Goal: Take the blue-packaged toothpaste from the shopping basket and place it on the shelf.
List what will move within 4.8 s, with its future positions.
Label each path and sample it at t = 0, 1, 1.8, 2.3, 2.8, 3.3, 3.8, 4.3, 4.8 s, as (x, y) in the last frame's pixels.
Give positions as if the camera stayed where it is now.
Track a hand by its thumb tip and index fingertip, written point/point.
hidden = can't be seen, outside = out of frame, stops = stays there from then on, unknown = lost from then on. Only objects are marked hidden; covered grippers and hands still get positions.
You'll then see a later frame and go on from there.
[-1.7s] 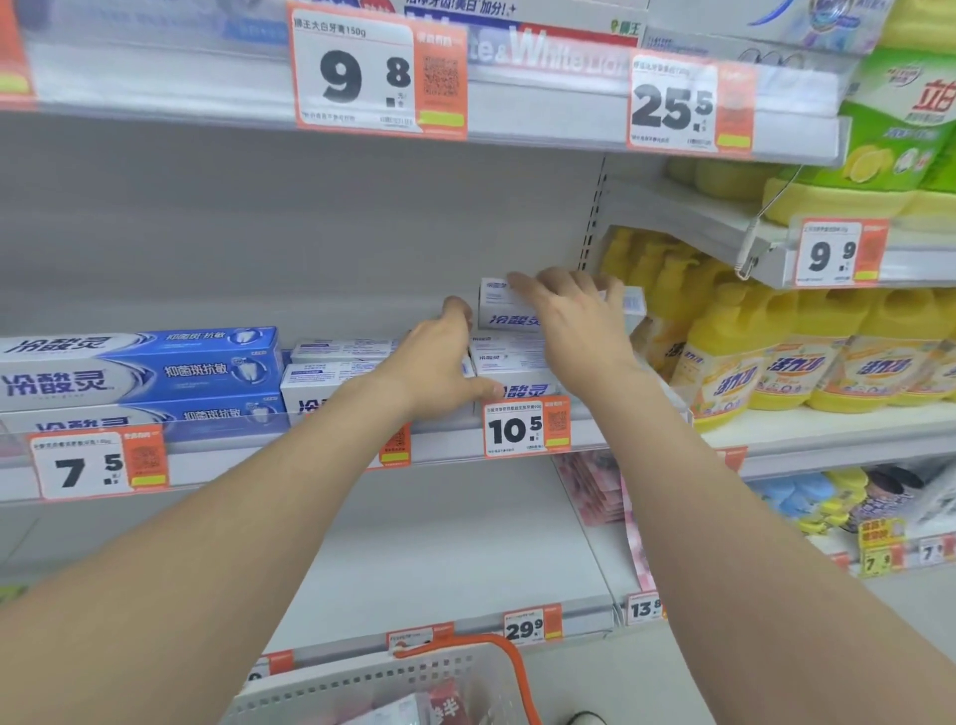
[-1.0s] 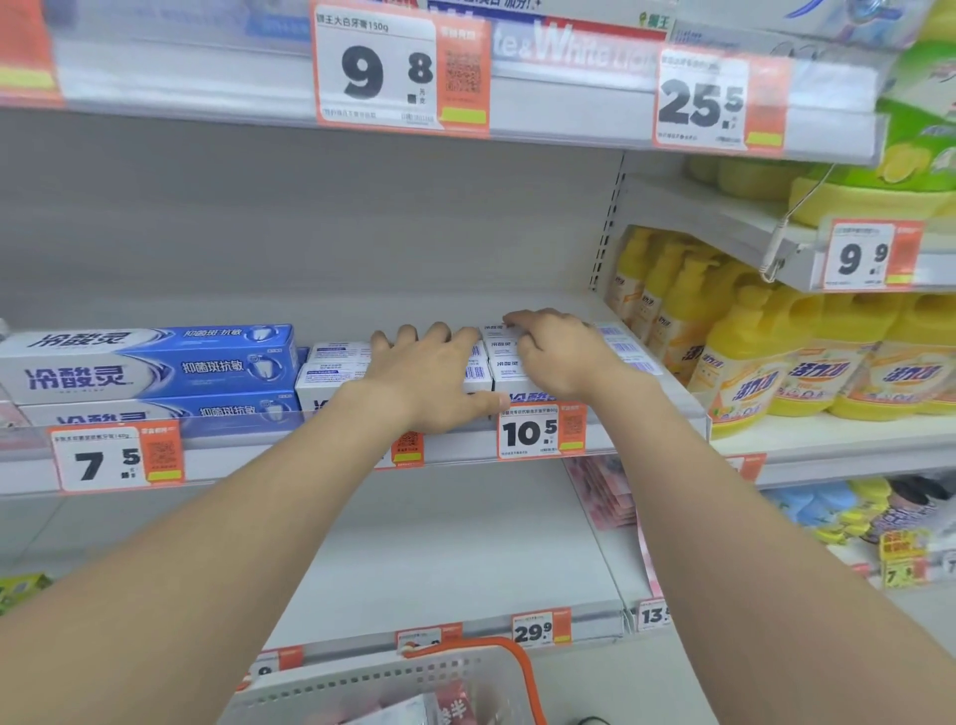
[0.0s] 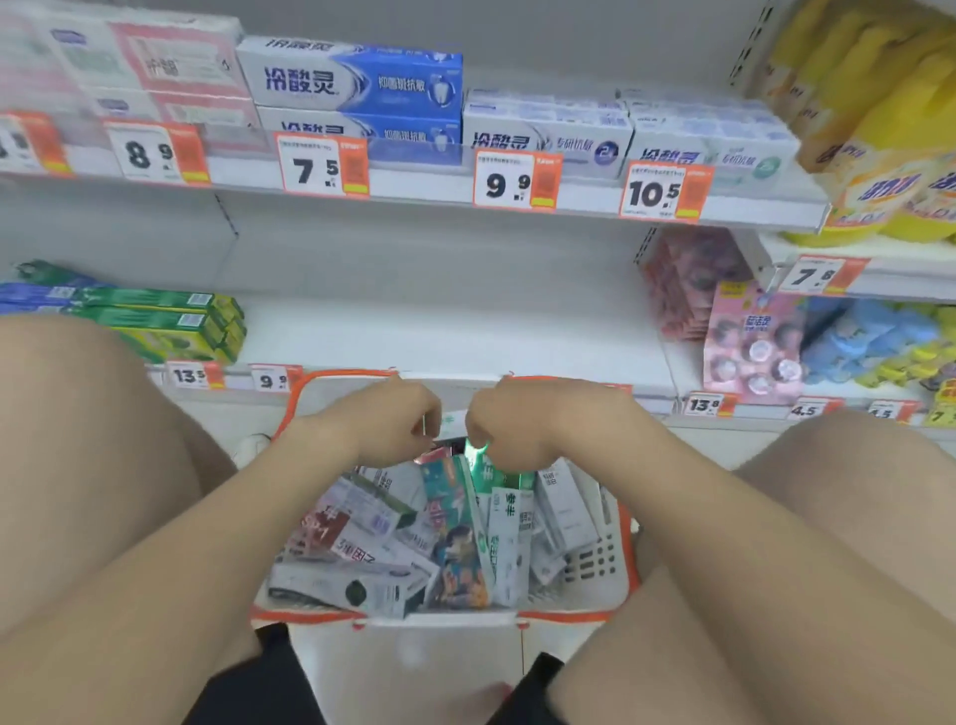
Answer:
white toothpaste box with blue badge: hidden (361, 497) (409, 385) (518, 153) (589, 9) (547, 60) (556, 84) (545, 78) (545, 78)
white toothpaste box with green badge: hidden (441, 466) (477, 342) (666, 52) (736, 99) (741, 94) (732, 91) (732, 93) (731, 99)
left hand: (421, 437)/(431, 438) (355, 513)/(370, 478) (395, 353)/(415, 368) (503, 132)/(511, 137) outside (531, 54)/(578, 38) (581, 89)/(602, 74) (637, 111)/(644, 67) (648, 135)/(652, 52)
right hand: (504, 438)/(491, 445) (468, 506)/(443, 447) (482, 301)/(470, 332) (674, 76)/outside (751, 117)/(706, 50) (716, 95)/(702, 51) (709, 89)/(688, 54) (811, 94)/(841, 48) (792, 148)/(804, 112)

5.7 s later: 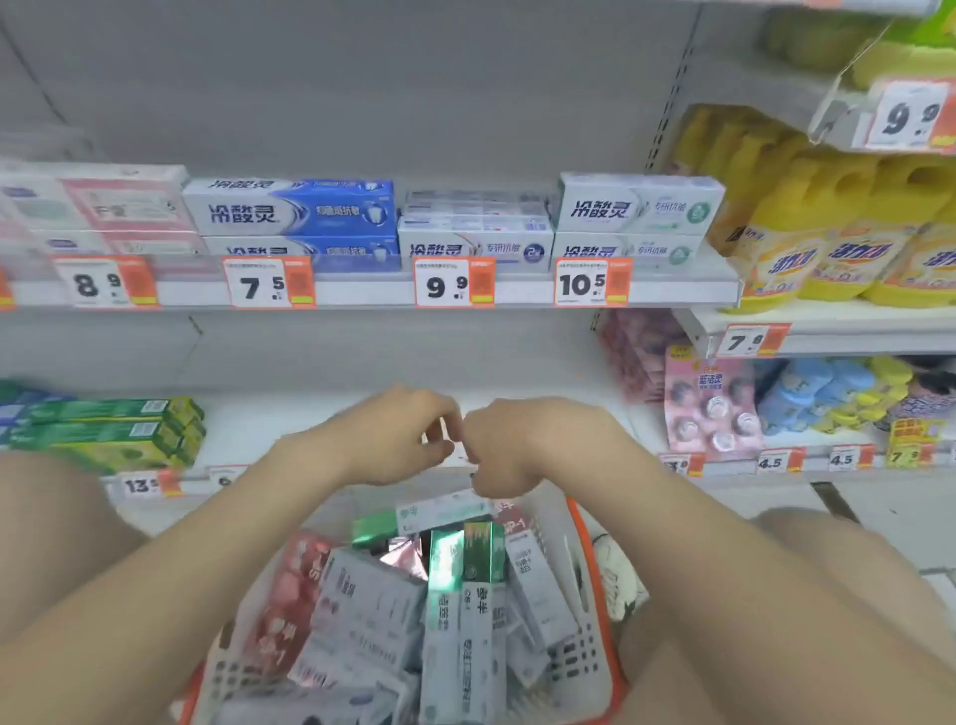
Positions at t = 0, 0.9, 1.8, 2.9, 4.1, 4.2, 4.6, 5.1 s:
white toothpaste box with blue badge: hidden (341, 675) (405, 434) (457, 142) (473, 201) stops
left hand: (444, 445)/(455, 443) (382, 628)/(380, 596) (314, 396)/(336, 393) (418, 144)/(394, 94) (436, 199)/(411, 168) (435, 215)/(411, 169) (428, 231)/(406, 173) (428, 229)/(409, 174)
right hand: (486, 469)/(496, 471) (451, 559)/(439, 559) (417, 441)/(401, 426) (517, 161)/(522, 115) (528, 197)/(523, 172) (528, 198)/(526, 171) (561, 228)/(531, 171) (555, 236)/(532, 174)

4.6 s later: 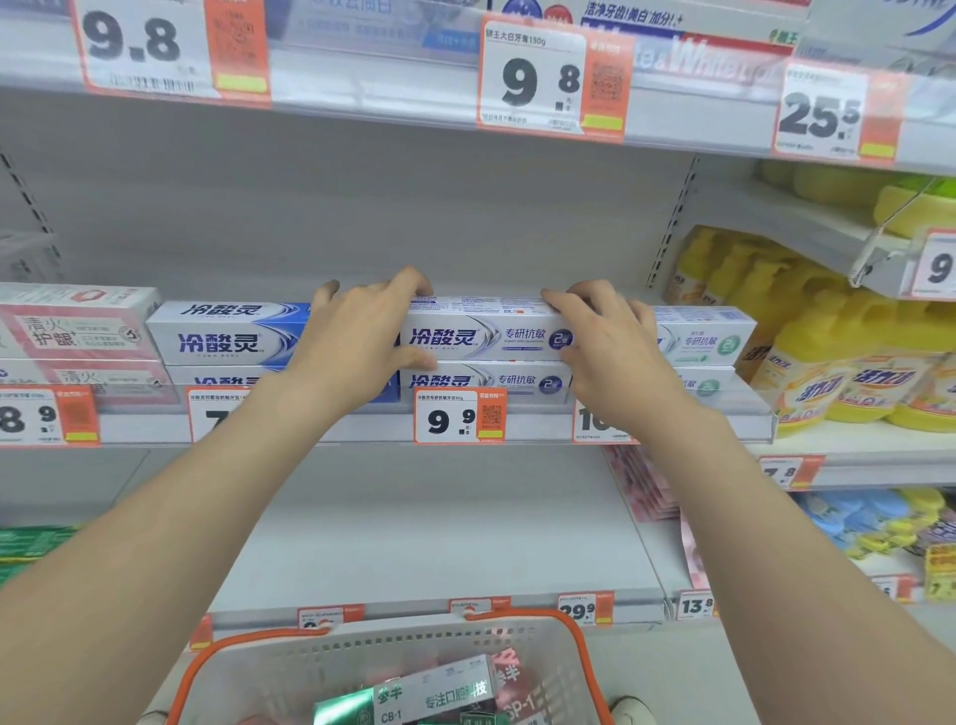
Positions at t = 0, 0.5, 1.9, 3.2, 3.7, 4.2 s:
left hand: (436, 359)/(414, 296) (436, 358)/(417, 298) (578, 360)/(594, 306) (545, 365)/(541, 296) (528, 359)/(537, 296) (528, 356)/(537, 294)
right hand: (584, 357)/(551, 296) (577, 364)/(552, 299) (714, 376)/(715, 352) (631, 377)/(619, 293) (596, 369)/(574, 292) (600, 360)/(581, 294)

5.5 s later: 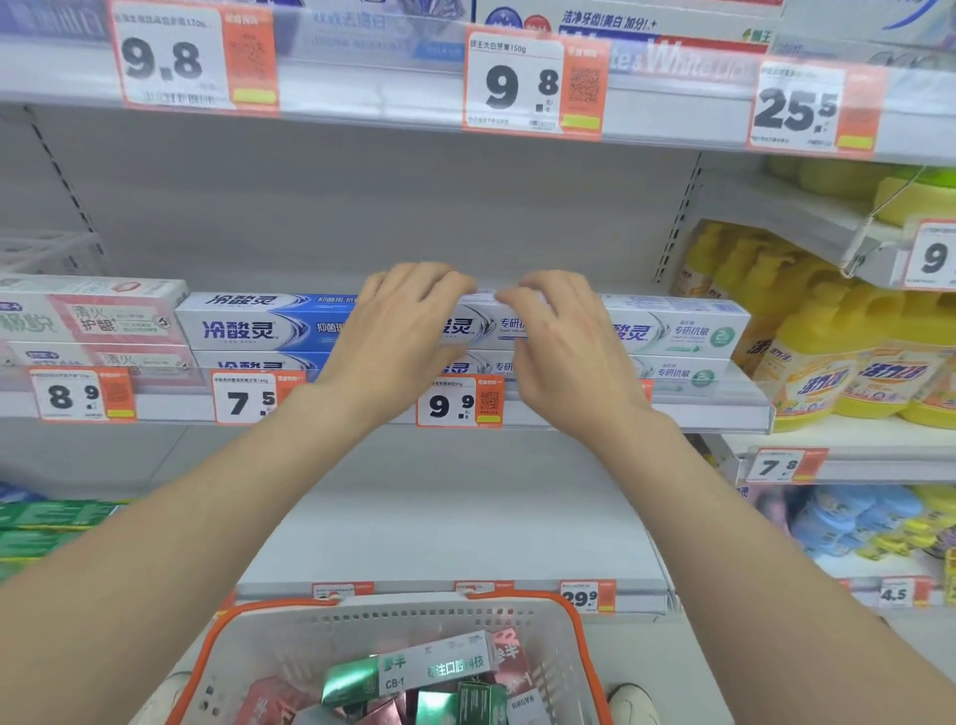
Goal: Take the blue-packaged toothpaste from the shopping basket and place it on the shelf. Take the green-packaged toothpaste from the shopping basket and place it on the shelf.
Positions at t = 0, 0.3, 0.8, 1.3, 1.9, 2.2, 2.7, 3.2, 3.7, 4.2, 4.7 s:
green and white CB-1 toothpaste box: hidden outside outside outside outside outside (327, 646) (360, 585) (376, 614) (373, 651) (329, 612)
green and white CB-1 toothpaste box: hidden outside outside outside outside outside (409, 622) (430, 628) (429, 644) (415, 684) (352, 591)
left hand: (460, 348)/(465, 292) (428, 559)/(431, 550) outside outside outside outside/(387, 678) (337, 643)/(325, 611) (363, 590)/(348, 565) (397, 598)/(369, 578) (414, 606)/(375, 561) (316, 516)/(359, 545)
right hand: (543, 345)/(515, 303) (488, 613)/(476, 579) outside/(454, 716) outside outside/(437, 709) outside/(376, 623) (419, 612)/(432, 501) (399, 506)/(426, 472) (385, 503)/(414, 497) (359, 509)/(376, 516) (328, 567)/(330, 501)

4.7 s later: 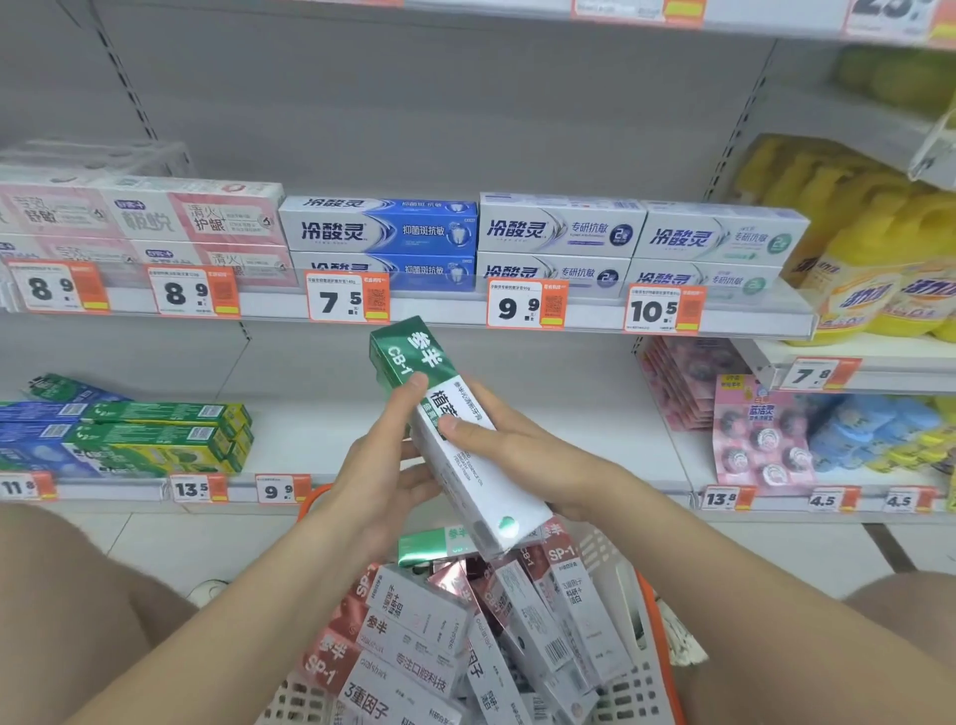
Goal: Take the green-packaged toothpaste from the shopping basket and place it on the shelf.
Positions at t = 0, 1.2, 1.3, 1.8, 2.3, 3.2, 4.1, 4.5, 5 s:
green and white CB-1 toothpaste box: (445, 453) (333, 408) (328, 414) (295, 433) stops
green and white CB-1 toothpaste box: (463, 437) (319, 432) (315, 438) (286, 455) stops
green and white CB-1 toothpaste box: (456, 543) (456, 543) (456, 543) (456, 543) (456, 543) (385, 493) (289, 427) (295, 441) (295, 438)
left hand: (428, 381)/(458, 410) (301, 532)/(329, 479) (290, 535)/(324, 484) (239, 528)/(285, 480) (261, 535)/(284, 484) (310, 560)/(342, 501) (218, 421)/(237, 386) (214, 468)/(228, 454) (218, 466)/(226, 432)
right hand: (443, 418)/(434, 373) (337, 451)/(303, 403) (332, 455)/(297, 413) (291, 483)/(275, 423) (335, 464)/(317, 476) (407, 459)/(390, 470) (297, 424)/(306, 398) (307, 440)/(306, 416) (350, 459)/(338, 428)

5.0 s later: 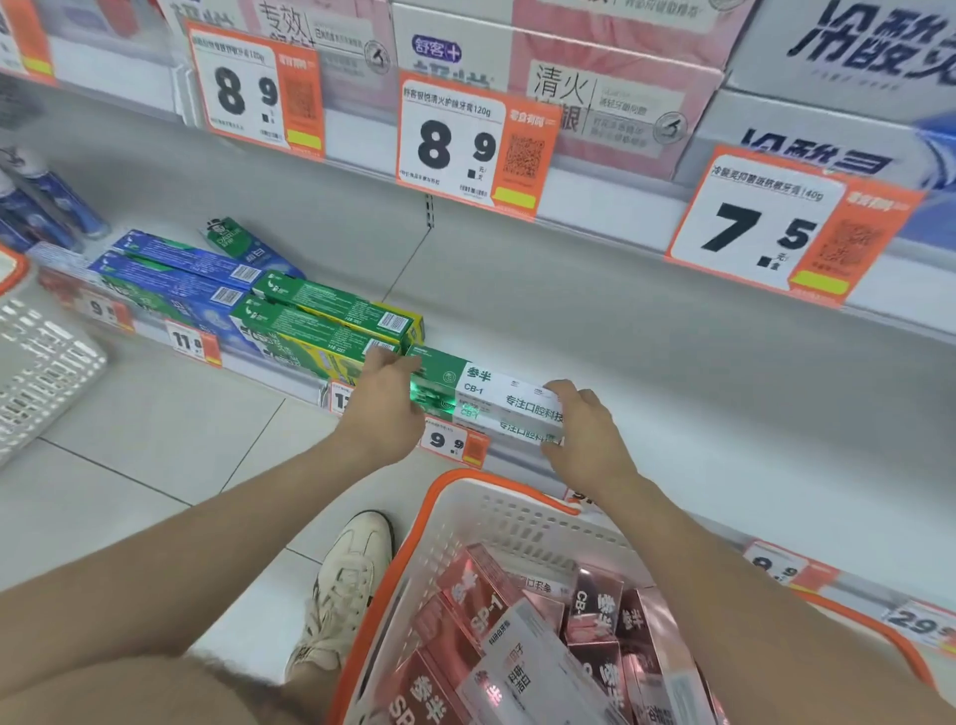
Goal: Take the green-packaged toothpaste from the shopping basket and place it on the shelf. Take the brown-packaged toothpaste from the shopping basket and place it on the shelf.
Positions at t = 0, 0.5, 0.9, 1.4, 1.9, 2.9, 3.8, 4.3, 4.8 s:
green and white CB-1 toothpaste box: (484, 387) (491, 403) (491, 405) (493, 405) (512, 437) stops
rose-brown and white toothpaste box: (595, 628) (595, 628) (595, 628) (595, 628) (595, 628) (586, 641) (676, 689) (673, 606) (710, 626)
red-brown and white SP-1 toothpaste box: outside outside outside outside outside outside outside outside (895, 703)
left hand: (399, 408)/(412, 361) (407, 420)/(431, 374) (408, 420)/(429, 374) (413, 420)/(436, 379) (607, 460)/(610, 445) (590, 723)/(609, 693) (748, 721)/outside (773, 656)/(764, 660) (818, 687)/(811, 676)
right hand: (554, 444)/(546, 394) (560, 449)/(553, 403) (561, 451)/(555, 402) (574, 457)/(579, 389) (653, 516)/(608, 511) outside/(786, 679) outside outside outside/(911, 651)

